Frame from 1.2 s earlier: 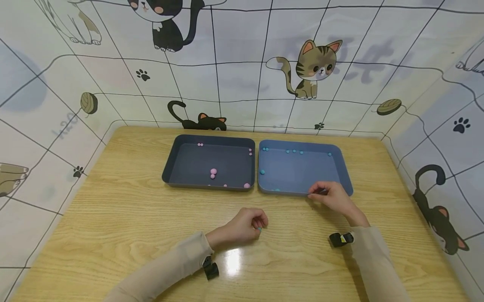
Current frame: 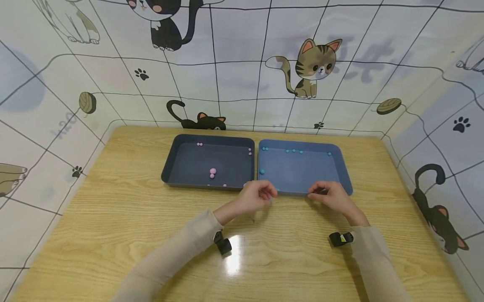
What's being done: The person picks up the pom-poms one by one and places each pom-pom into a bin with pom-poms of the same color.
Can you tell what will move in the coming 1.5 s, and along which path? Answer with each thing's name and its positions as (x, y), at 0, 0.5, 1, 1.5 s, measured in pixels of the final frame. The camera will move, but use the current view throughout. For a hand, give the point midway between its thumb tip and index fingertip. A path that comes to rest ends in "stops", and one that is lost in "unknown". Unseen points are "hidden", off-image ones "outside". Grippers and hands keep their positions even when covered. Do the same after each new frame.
small teal pom-pom: (271, 198) (277, 183) (281, 174) hidden
left hand: (276, 200) (282, 184) (286, 173) (288, 168)

